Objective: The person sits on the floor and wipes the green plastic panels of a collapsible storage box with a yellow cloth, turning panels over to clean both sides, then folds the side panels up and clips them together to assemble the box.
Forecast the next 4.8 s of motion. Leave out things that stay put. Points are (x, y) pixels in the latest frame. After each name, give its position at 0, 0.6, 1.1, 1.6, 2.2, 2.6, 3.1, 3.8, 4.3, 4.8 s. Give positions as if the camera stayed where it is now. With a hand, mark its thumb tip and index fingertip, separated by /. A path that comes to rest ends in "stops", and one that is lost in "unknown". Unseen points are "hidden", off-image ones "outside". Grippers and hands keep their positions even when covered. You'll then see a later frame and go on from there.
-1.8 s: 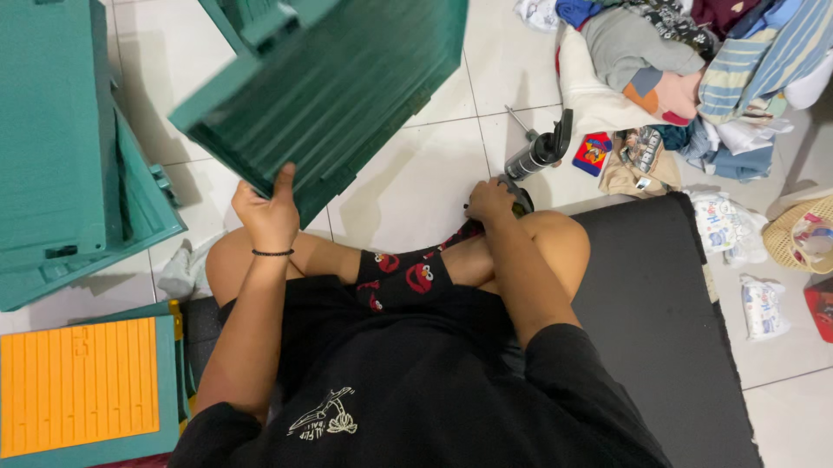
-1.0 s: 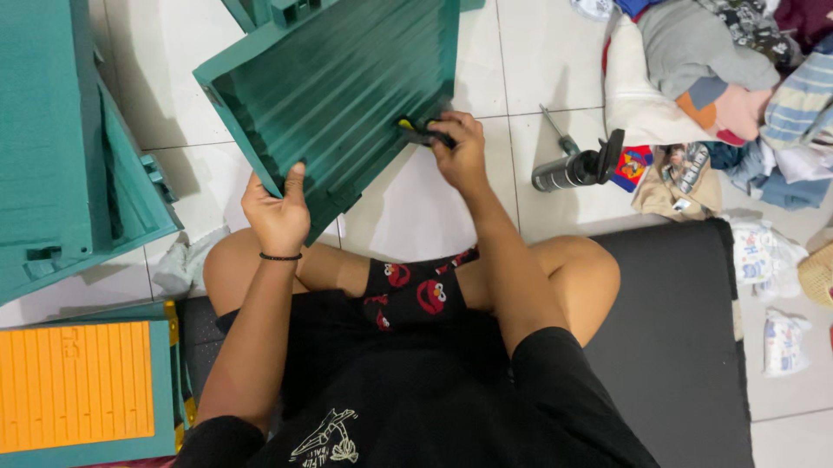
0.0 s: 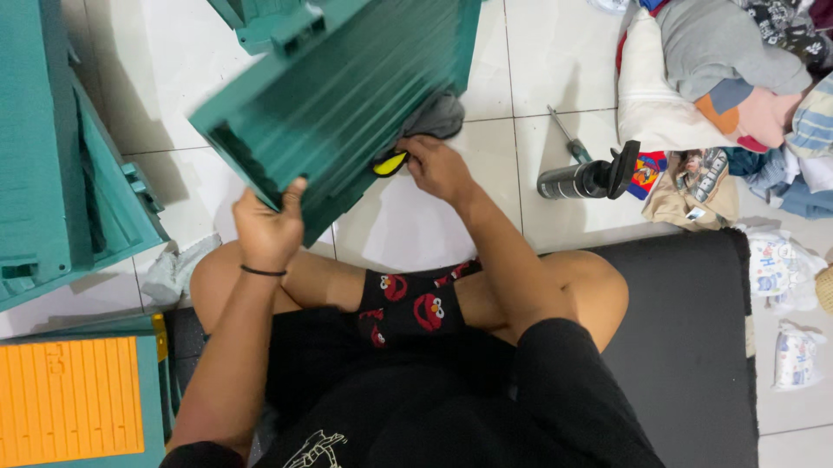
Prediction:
green ribbed plastic panel: (341, 91) (274, 118) (312, 105) (347, 82) (362, 89) (367, 96) (374, 93) (361, 95) (373, 93) (371, 96)
yellow and grey cloth: (423, 130) (377, 180) (386, 172) (365, 186) (368, 200) (419, 172) (444, 159) (444, 164) (436, 169) (422, 178)
left hand: (295, 176)/(283, 174) (243, 180)/(217, 169) (260, 168)/(232, 151) (293, 147)/(265, 127) (304, 147)/(280, 128) (313, 156)/(294, 139) (314, 155)/(295, 138) (310, 155)/(288, 140) (320, 157)/(295, 140) (318, 155)/(293, 138)
right hand: (415, 162)/(402, 148) (381, 211)/(361, 195) (384, 208)/(371, 185) (342, 244)/(329, 226) (357, 234)/(357, 209) (424, 181)/(420, 168) (419, 181)/(415, 156) (430, 179)/(419, 161) (413, 187)/(404, 173) (403, 200)/(393, 184)

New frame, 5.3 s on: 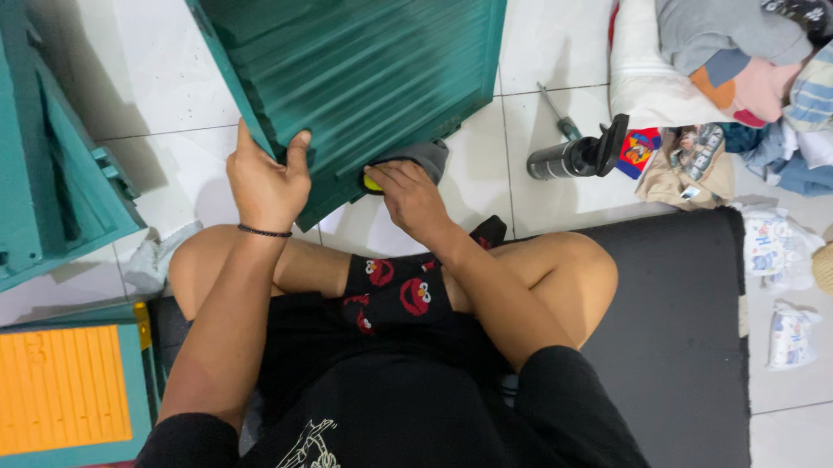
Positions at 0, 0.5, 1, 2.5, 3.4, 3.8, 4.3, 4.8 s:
green ribbed plastic panel: (351, 68) (357, 69) (351, 69) (384, 64) (366, 61) (363, 59) (356, 60) (323, 73)
yellow and grey cloth: (406, 166) (411, 161) (400, 172) (381, 187) (375, 188) (378, 182) (361, 191) (430, 148)
left hand: (301, 136)/(274, 118) (305, 135)/(277, 119) (304, 134)/(277, 115) (325, 131)/(301, 126) (316, 132)/(290, 116) (311, 125)/(283, 108) (307, 127)/(281, 107) (277, 139)/(240, 118)
right hand: (393, 188)/(374, 165) (397, 186)/(386, 151) (383, 199)/(367, 178) (361, 209)/(359, 183) (355, 211)/(347, 203) (361, 203)/(348, 189) (364, 209)/(338, 195) (459, 131)/(449, 120)

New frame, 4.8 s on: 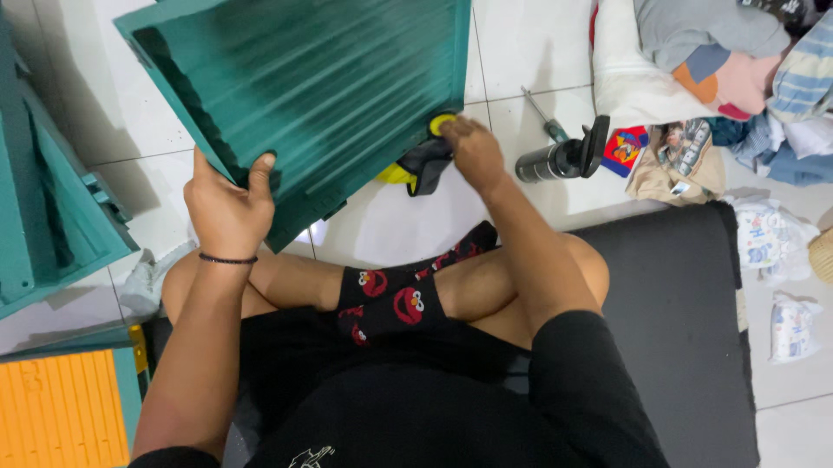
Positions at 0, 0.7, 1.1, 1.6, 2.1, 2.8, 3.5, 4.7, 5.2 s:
green ribbed plastic panel: (310, 88) (327, 100) (280, 111) (307, 96) (292, 115) (292, 115) (284, 122) (255, 70) (288, 67)
yellow and grey cloth: (422, 156) (416, 162) (414, 163) (394, 167) (414, 161) (399, 176) (428, 162) (424, 198) (429, 216)
left hand: (267, 155)/(230, 137) (277, 161)/(243, 144) (246, 181)/(202, 174) (262, 176)/(222, 172) (245, 185)/(206, 172) (243, 182)/(201, 180) (238, 188)/(195, 176) (166, 123)/(134, 109) (167, 145)/(130, 115)
right hand: (450, 137)/(439, 127) (422, 153)/(412, 145) (413, 165)/(401, 154) (393, 175)/(372, 167) (413, 166)/(394, 156) (393, 196)/(378, 183) (444, 149)/(444, 122) (454, 176)/(461, 154) (512, 107)/(501, 84)

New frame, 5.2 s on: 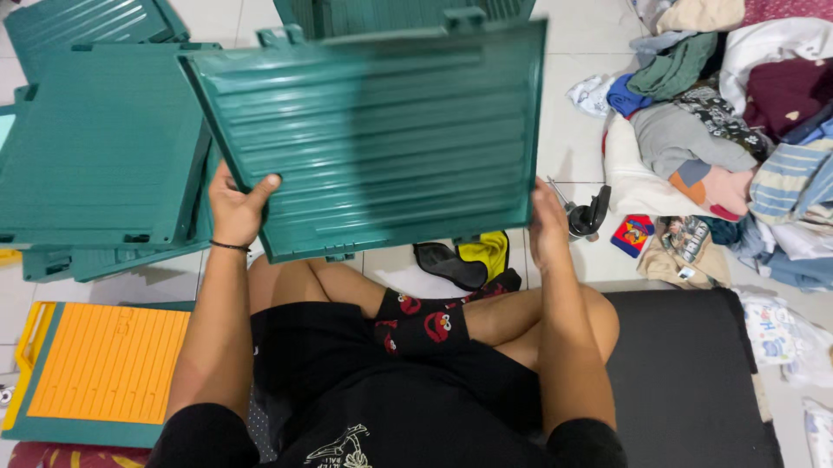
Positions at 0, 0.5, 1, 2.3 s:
green ribbed plastic panel: (375, 140) (468, 166) (577, 187) (492, 125)
partly assembled green storage box: (397, 10) (397, 10) (388, 40) (356, 184)
left hand: (277, 177)/(260, 154) (299, 101)/(271, 78) (316, 55)/(282, 33) (253, 213)/(236, 195)
right hand: (540, 195)/(532, 179) (571, 222)/(586, 213) (646, 290)/(659, 281) (585, 214)/(602, 204)

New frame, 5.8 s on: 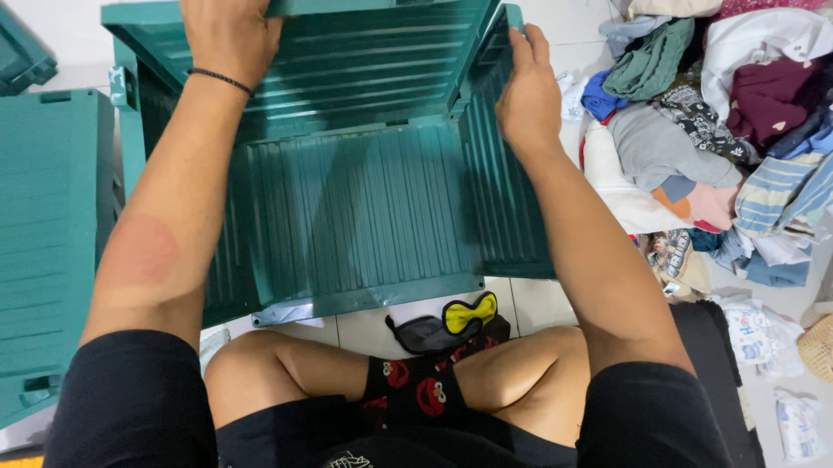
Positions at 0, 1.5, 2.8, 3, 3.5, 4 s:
green ribbed plastic panel: (338, 65) (370, 64) (368, 65) (372, 66) (367, 78) (379, 77)
partly assembled green storage box: (362, 214) (375, 211) stops
left hand: (271, 23)/(271, 10) (133, 71)/(136, 34) (162, 73)/(154, 21) (156, 79)/(167, 12) (210, 67)/(194, 45) (214, 65)/(206, 39)
right hand: (521, 83)/(517, 32) (464, 27)/(447, 10) (456, 13)/outside (460, 18)/outside (415, 42)/(396, 8) (328, 141)/(318, 127)

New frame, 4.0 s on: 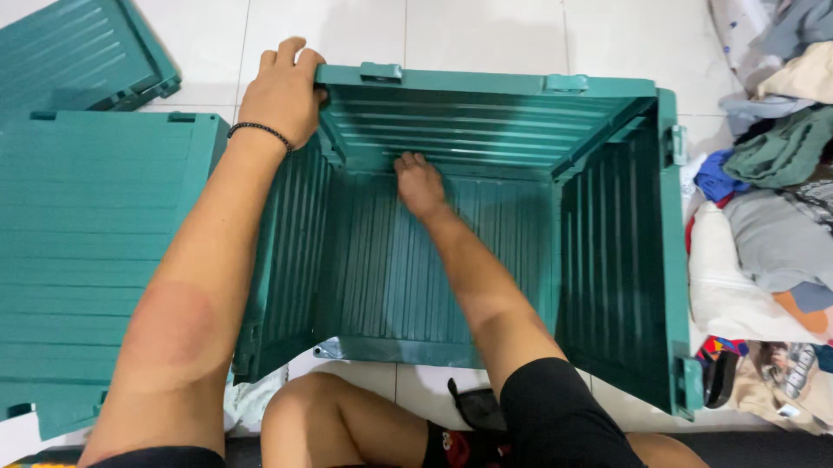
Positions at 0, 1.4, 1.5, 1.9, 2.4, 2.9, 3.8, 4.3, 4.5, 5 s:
green ribbed plastic panel: (469, 124) (454, 121) (452, 122) (432, 120) (418, 121) (452, 112) (457, 128) stops
partly assembled green storage box: (440, 260) (432, 266) (433, 265) (419, 268) (403, 266) (430, 258) stops
left hand: (316, 95)/(315, 71) (263, 78)/(273, 57) (265, 80)/(273, 58) (239, 82)/(247, 58) (226, 76)/(228, 59) (276, 68)/(280, 49) (281, 107)/(271, 38) (289, 106)/(285, 52) (298, 103)/(292, 60) (298, 106)/(300, 61)
right hand: (402, 175)/(394, 161) (416, 187)/(399, 160) (444, 188)/(437, 178) (471, 197)/(476, 160) (457, 181)/(463, 152) (392, 174)/(386, 147) (396, 191)/(389, 164) (363, 205)/(353, 192) (317, 110)/(308, 90) (326, 85)/(310, 62)

